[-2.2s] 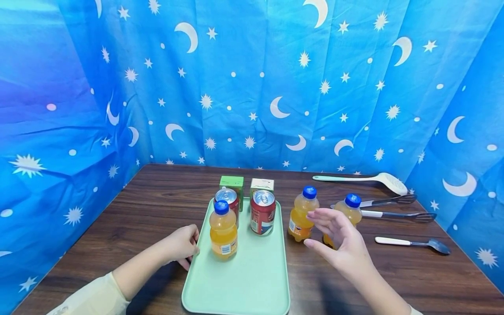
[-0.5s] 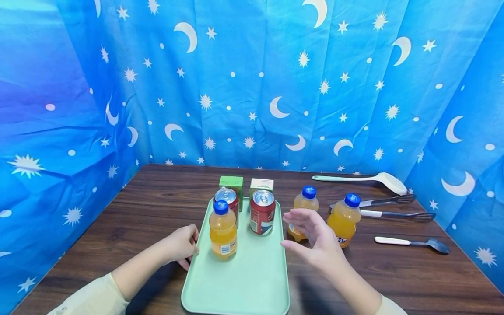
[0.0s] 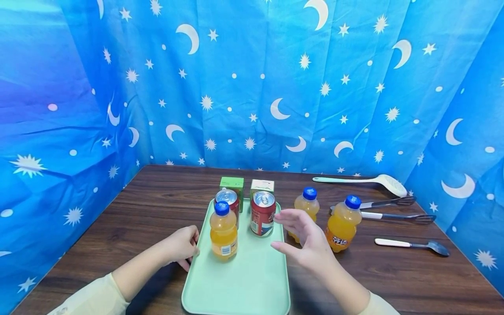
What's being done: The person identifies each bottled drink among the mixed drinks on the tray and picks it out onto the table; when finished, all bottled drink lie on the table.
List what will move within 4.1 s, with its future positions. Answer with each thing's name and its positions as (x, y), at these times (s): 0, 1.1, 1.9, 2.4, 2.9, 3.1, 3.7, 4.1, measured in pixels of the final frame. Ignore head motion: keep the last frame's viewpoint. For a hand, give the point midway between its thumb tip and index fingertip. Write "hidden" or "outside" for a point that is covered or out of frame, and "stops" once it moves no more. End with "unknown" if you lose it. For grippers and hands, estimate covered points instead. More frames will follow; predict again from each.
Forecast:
right hand: (280, 227) (267, 224) (262, 221) (259, 219) (254, 218) (253, 218) (247, 216) (243, 215)

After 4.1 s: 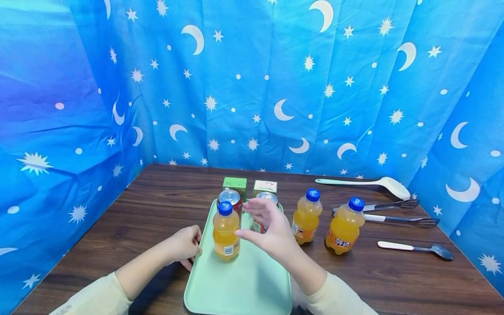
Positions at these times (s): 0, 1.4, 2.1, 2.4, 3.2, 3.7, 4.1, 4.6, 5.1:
right hand: (246, 215) (238, 209) (234, 212) (233, 214) (230, 220) stops

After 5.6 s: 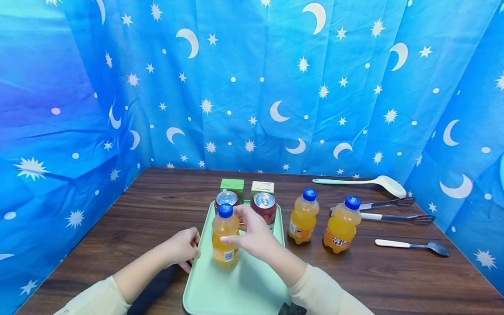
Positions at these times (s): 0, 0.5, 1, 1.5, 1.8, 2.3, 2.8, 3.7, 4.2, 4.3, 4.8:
orange soda bottle with blue cap: (226, 236) (228, 236) (229, 237) (231, 237) (232, 237) (233, 239) (236, 241) (240, 243) (244, 245) (245, 245) (249, 247)

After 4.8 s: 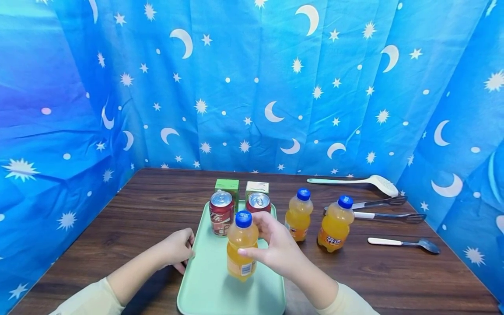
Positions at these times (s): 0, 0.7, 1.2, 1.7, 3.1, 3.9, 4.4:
orange soda bottle with blue cap: (243, 247) (248, 249) (253, 248) (258, 246) (273, 243) (280, 243) (286, 245)
right hand: (245, 232) (250, 233) (256, 233) (262, 230) (276, 229) (285, 230) (290, 231)

